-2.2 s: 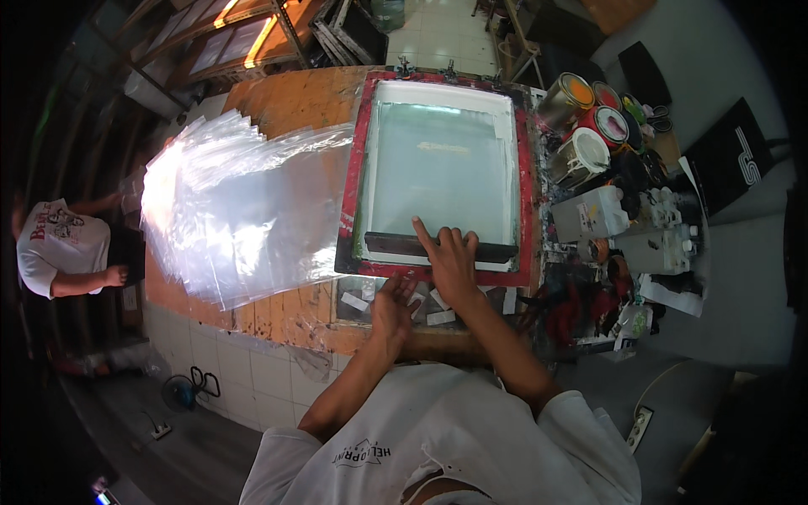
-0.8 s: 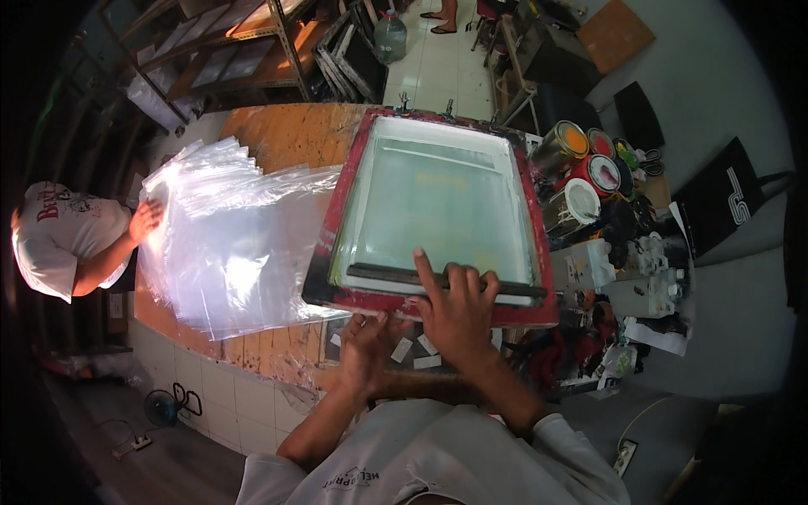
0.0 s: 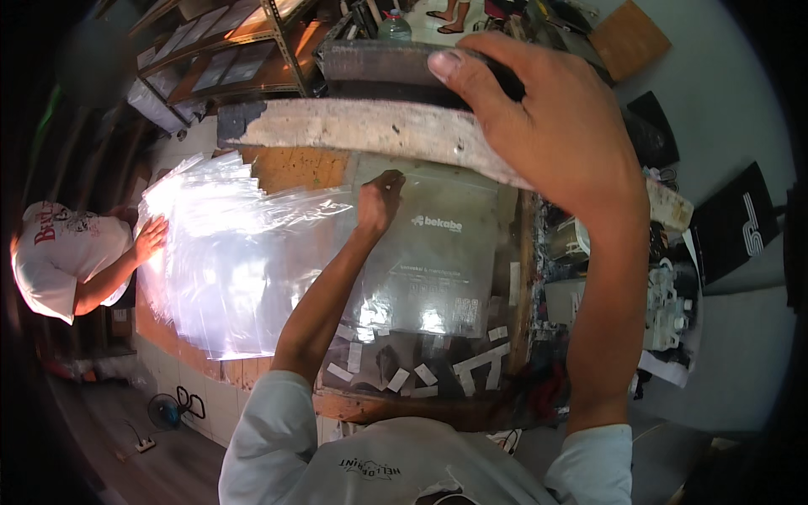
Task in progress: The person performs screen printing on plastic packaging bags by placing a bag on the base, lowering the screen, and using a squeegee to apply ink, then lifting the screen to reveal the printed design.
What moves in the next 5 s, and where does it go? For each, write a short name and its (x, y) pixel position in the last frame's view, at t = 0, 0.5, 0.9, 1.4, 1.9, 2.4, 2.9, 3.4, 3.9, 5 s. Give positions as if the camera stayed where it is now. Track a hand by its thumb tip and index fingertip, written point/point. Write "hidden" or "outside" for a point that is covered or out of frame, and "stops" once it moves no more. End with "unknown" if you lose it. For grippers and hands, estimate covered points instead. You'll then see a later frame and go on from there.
red-framed printing screen: (423, 126) (437, 131) (446, 133) (522, 157) (499, 161) (487, 164) (453, 251) (433, 247) (431, 245) (431, 254)
black squeegee: (461, 76) (459, 62) (457, 62) hidden hidden hidden (453, 313) (427, 325) (440, 221) (438, 327)
clear plastic bag: (427, 252) (268, 259) hidden hidden hidden hidden hidden hidden hidden hidden
clear plastic bag: hidden hidden (312, 261) (428, 256) (429, 254) (427, 252) hidden hidden hidden hidden
left hand: (399, 181)/(397, 173) (206, 240)/(206, 237) (375, 280)/(362, 257) (464, 282)/(461, 253) (440, 323)/(433, 294) (442, 323)/(439, 293) (381, 365)/(380, 331) (374, 342)/(382, 338) (377, 348)/(385, 348) (379, 354)/(375, 346)
right hand: (444, 71)/(476, 65) (470, 51)/(493, 45) (464, 58)/(493, 44) (490, 15)/(508, 80) (469, 30)/(489, 72) (464, 59)/(491, 98) (421, 308)/(424, 268) (426, 325)/(408, 299) (434, 223)/(420, 194) (420, 332)/(410, 296)

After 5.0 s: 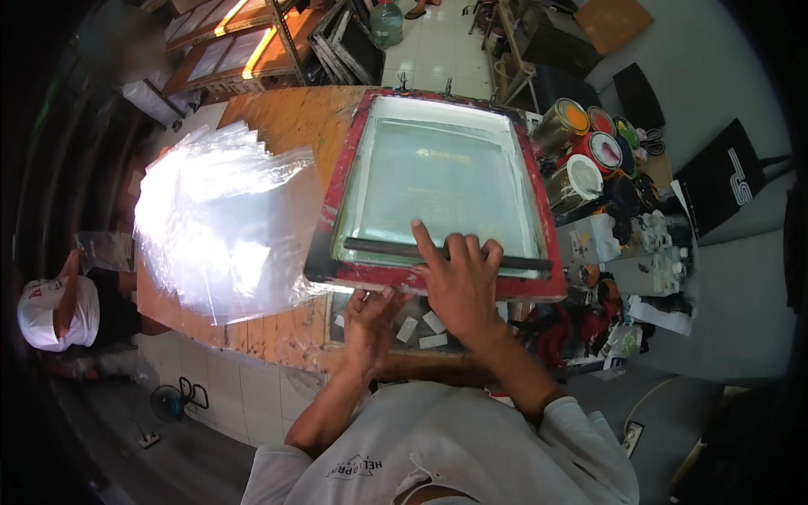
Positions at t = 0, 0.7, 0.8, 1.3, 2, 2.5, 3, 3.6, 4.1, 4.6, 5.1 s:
red-framed printing screen: (437, 187) (441, 80) (433, 76) (435, 71) (440, 73) (472, 75) (484, 98) (482, 99) (444, 195) (432, 200) (433, 199)
black squeegee: (447, 255) (464, 45) (458, 35) (455, 11) (460, 21) hidden hidden (432, 37) (444, 257) (430, 274) (437, 165)
clear plastic bag: hidden (428, 230) (423, 217) (321, 209) hidden hidden hidden hidden hidden hidden hidden
clear plastic bag: hidden hidden hidden hidden (402, 200) (432, 204) (432, 208) (431, 202) hidden hidden hidden
left hand: (389, 290)/(384, 285) (383, 135)/(375, 128) (387, 134)/(381, 127) (224, 197)/(224, 195) (439, 224)/(434, 200) (445, 258)/(437, 230) (445, 271)/(435, 245) (449, 274)/(443, 247) (376, 301)/(384, 288) (378, 296)/(383, 297) (379, 302)/(384, 304)
right hand: (429, 263)/(419, 223) (439, 31)/(467, 17) (437, 23)/(463, 13) (457, 3)/(476, 1) (439, 11)/(462, 18) outside/(471, 21) (476, 17)/(471, 40) (460, 18)/(470, 48) (428, 258)/(418, 222) (428, 277)/(411, 250) (432, 165)/(417, 143)

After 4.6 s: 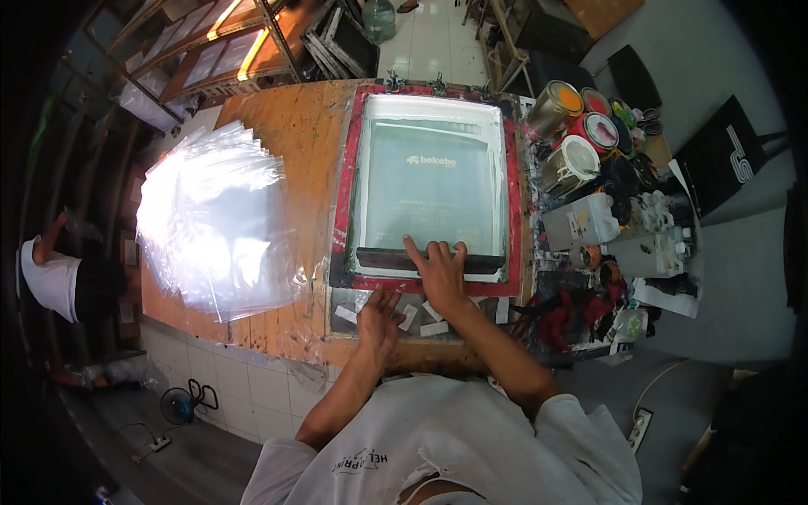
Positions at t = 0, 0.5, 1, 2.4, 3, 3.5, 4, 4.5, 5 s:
red-framed printing screen: (428, 188) (429, 187) (428, 187) (461, 64) (432, 59) (473, 54) (470, 64) (459, 71) (430, 184)
black squeegee: (428, 261) (430, 153) (435, 219) hidden outside outside (457, 13) (468, 31) (446, 189)
clear plastic bag: hidden hidden hidden hidden (267, 239) (429, 189) (428, 195) (421, 187) hidden
left hand: (378, 285)/(383, 287) (378, 291)/(385, 294) (380, 291)/(381, 297) (278, 169)/(275, 168) (333, 241)/(316, 224) (473, 222)/(475, 197) (446, 262)/(435, 235) (446, 259)/(438, 231) (380, 292)/(388, 294)
right hand: (426, 264)/(408, 237) (426, 153)/(410, 132) (433, 229)/(413, 189) outside outside outside/(456, 4) outside/(460, 5) (429, 16)/(446, 28) (446, 194)/(430, 175)

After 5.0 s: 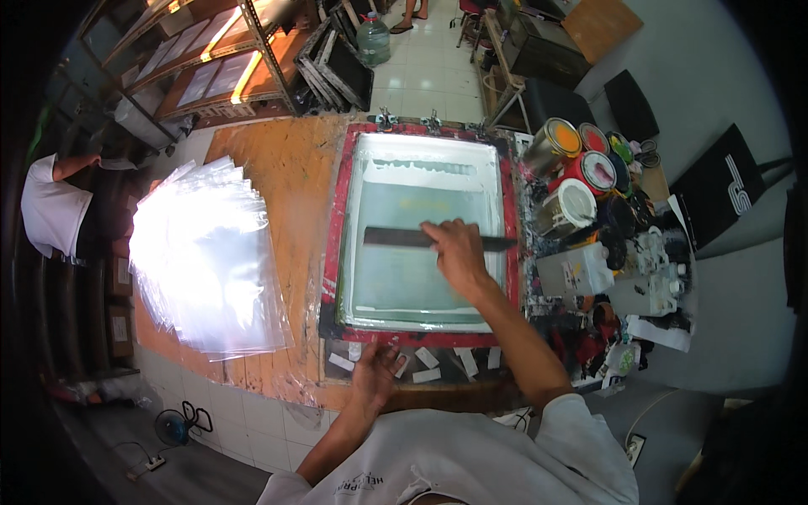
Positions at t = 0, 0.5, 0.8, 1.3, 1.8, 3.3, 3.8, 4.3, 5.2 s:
red-framed printing screen: (423, 231) (418, 235) (420, 233) (422, 235) (420, 235) hidden (423, 107) (419, 114) (475, 130)
black squeegee: (439, 239) (432, 179) (428, 295) (424, 303) (432, 171) hidden (422, 22) (429, 30) hidden
clear plastic bag: hidden hidden hidden hidden hidden (421, 243) (266, 242) hidden hidden
clear plastic bag: hidden hidden hidden hidden hidden hidden hidden (256, 293) (419, 232)
left hand: (373, 340)/(381, 342) (377, 346)/(386, 346) (377, 341)/(387, 338) (377, 336)/(383, 329) (375, 339)/(383, 339) (374, 161)/(373, 159) (183, 265)/(182, 263) (321, 321)/(311, 305) (433, 283)/(420, 256)
right hand: (439, 243)/(424, 225) (433, 183)/(416, 161) (428, 302)/(404, 273) (420, 303)/(400, 279) (423, 178)/(413, 148) unknown

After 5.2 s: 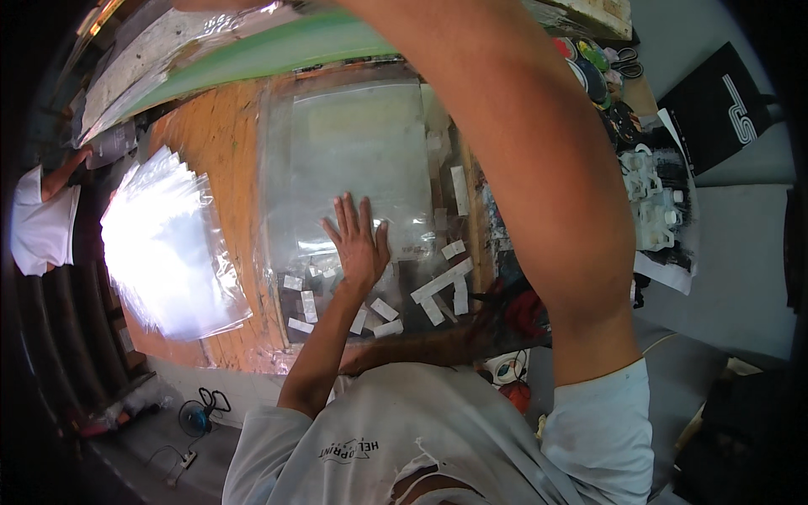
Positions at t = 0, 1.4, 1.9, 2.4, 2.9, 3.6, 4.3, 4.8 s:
red-framed printing screen: (309, 44) (349, 181) (364, 174) (361, 173) (355, 173) (271, 155) (222, 59) (269, 69)
black squeegee: hidden (367, 251) (373, 253) (360, 112) (357, 136) (300, 153) outside outside
clear plastic bag: (361, 170) hidden hidden hidden hidden (335, 262) (347, 175) (166, 260)
left hand: (384, 225)/(364, 197) (314, 299)/(332, 286) (327, 288)/(339, 286) (328, 294)/(336, 302) (327, 299)/(331, 300) (252, 227)/(255, 188) (266, 114)/(271, 110) (141, 292)/(137, 300)
right hand: outside (363, 253)/(331, 225) (372, 256)/(341, 233) (357, 116)/(331, 90) (358, 139)/(330, 119) (247, 165)/(258, 98) (193, 1)/outside outside

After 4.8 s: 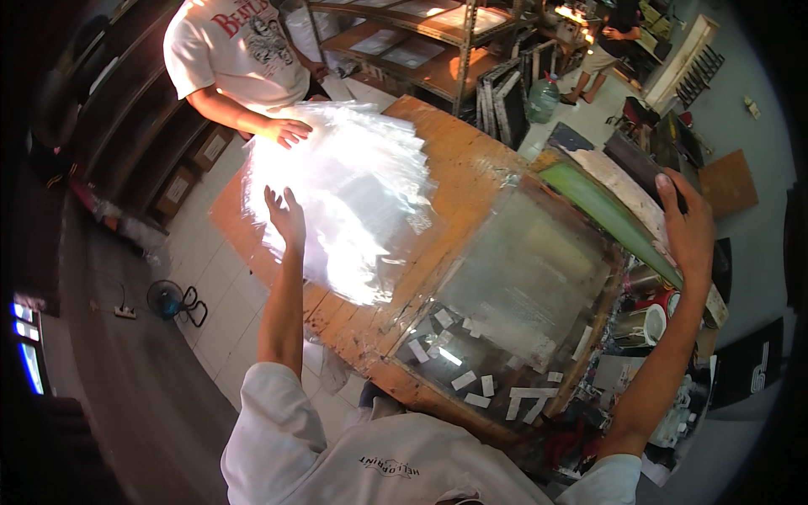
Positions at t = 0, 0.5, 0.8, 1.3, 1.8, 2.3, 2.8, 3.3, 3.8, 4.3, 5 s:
red-framed printing screen: (619, 215) (614, 217) (618, 217) (640, 227) (647, 230) (639, 239) (641, 236) (540, 288) (537, 287) (539, 286) (592, 286)
black squeegee: (644, 172) (647, 172) (644, 178) (650, 177) (645, 178) (641, 180) (661, 201) (518, 336) (525, 321) (567, 241) (590, 316)
clear plastic bag: hidden (355, 231) (393, 236) (524, 279) (533, 286) (531, 293) (538, 284) hidden hidden hidden hidden
left hand: (286, 190)/(269, 189) (398, 302)/(384, 281) (445, 272)/(433, 249) (554, 317)/(555, 293) (512, 343)/(519, 318) (509, 351)/(517, 326) (517, 347)/(523, 318) (457, 337)/(462, 343) (459, 341)/(454, 343) (457, 347)/(454, 353) (500, 314)/(504, 291)
right hand: (660, 175)/(666, 172) (662, 175)/(668, 174) (654, 180)/(662, 176) (654, 172)/(651, 193) (671, 177)/(664, 175) (663, 180)/(655, 200) (660, 176)/(655, 204) (511, 337)/(518, 307) (519, 320)/(520, 293) (559, 243)/(561, 216) (564, 309)/(598, 272)

